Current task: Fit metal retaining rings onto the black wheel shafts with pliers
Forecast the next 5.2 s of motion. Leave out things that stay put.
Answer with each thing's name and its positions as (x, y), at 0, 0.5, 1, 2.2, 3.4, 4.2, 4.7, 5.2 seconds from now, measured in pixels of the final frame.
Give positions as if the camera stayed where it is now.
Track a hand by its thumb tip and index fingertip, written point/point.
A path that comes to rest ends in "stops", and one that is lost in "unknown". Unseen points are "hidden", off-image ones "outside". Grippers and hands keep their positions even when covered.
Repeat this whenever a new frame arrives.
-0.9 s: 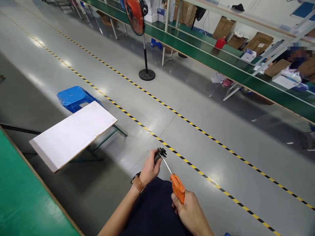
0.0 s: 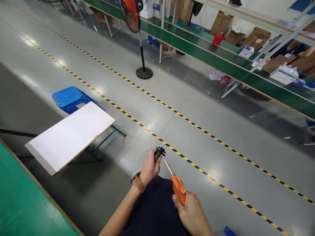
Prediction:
black wheel with shaft: (159, 153) (159, 153) (159, 153) (157, 157) (159, 157) (172, 168) (184, 186) (186, 184)
orange air blow gun: (178, 187) (178, 188) (178, 188) (176, 194) (177, 196) (208, 188) (214, 194) (201, 191)
left hand: (160, 157)/(159, 152) (160, 157)/(158, 154) (160, 158)/(158, 155) (159, 160)/(157, 160) (158, 160)/(156, 161) (171, 172)/(169, 167) (177, 186)/(179, 183) (181, 189)/(187, 184)
right hand: (175, 193)/(171, 193) (175, 193)/(171, 195) (175, 194)/(171, 197) (172, 200)/(176, 213) (173, 203)/(176, 215) (197, 188)/(190, 174) (205, 195)/(196, 173) (191, 200)/(195, 172)

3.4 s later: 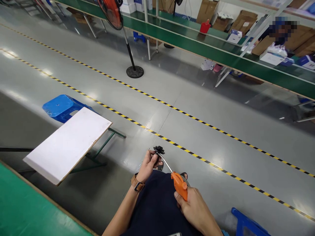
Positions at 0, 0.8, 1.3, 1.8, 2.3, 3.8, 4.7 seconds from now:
black wheel with shaft: (158, 151) (172, 159) (185, 174) (186, 172) (184, 173) (185, 153) (181, 153)
orange air blow gun: (180, 184) (207, 172) (213, 176) (201, 176) (208, 174) (209, 203) (206, 202)
left hand: (157, 154)/(156, 155) (171, 163)/(169, 159) (179, 175)/(180, 171) (182, 177)/(187, 171) (180, 176)/(181, 173) (185, 162)/(181, 155) unknown
right hand: (177, 192)/(181, 201) (196, 173)/(189, 162) (204, 179)/(195, 161) (191, 185)/(194, 160) (198, 176)/(198, 165) (202, 203)/(201, 191) (195, 204)/(192, 205)

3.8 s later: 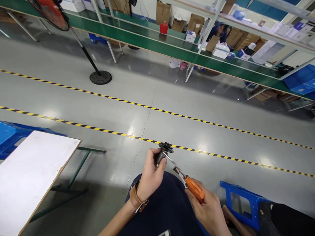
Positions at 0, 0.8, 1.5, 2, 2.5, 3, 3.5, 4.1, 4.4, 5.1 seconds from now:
black wheel with shaft: (164, 150) (161, 151) (159, 152) (156, 153) (153, 155) (152, 148) (146, 152) (144, 153) (143, 152) (143, 151)
orange air blow gun: (193, 187) (191, 188) (189, 195) (194, 184) (179, 188) (175, 187) (174, 182) (174, 181) (171, 180) (171, 181)
right hand: (188, 190)/(185, 180) (182, 194)/(181, 195) (192, 217)/(175, 204) (193, 194)/(181, 187) (178, 196)/(174, 196) (172, 191)/(172, 197) (172, 186)/(174, 194) (172, 186)/(170, 190) (169, 188)/(171, 196) (167, 187)/(170, 198)

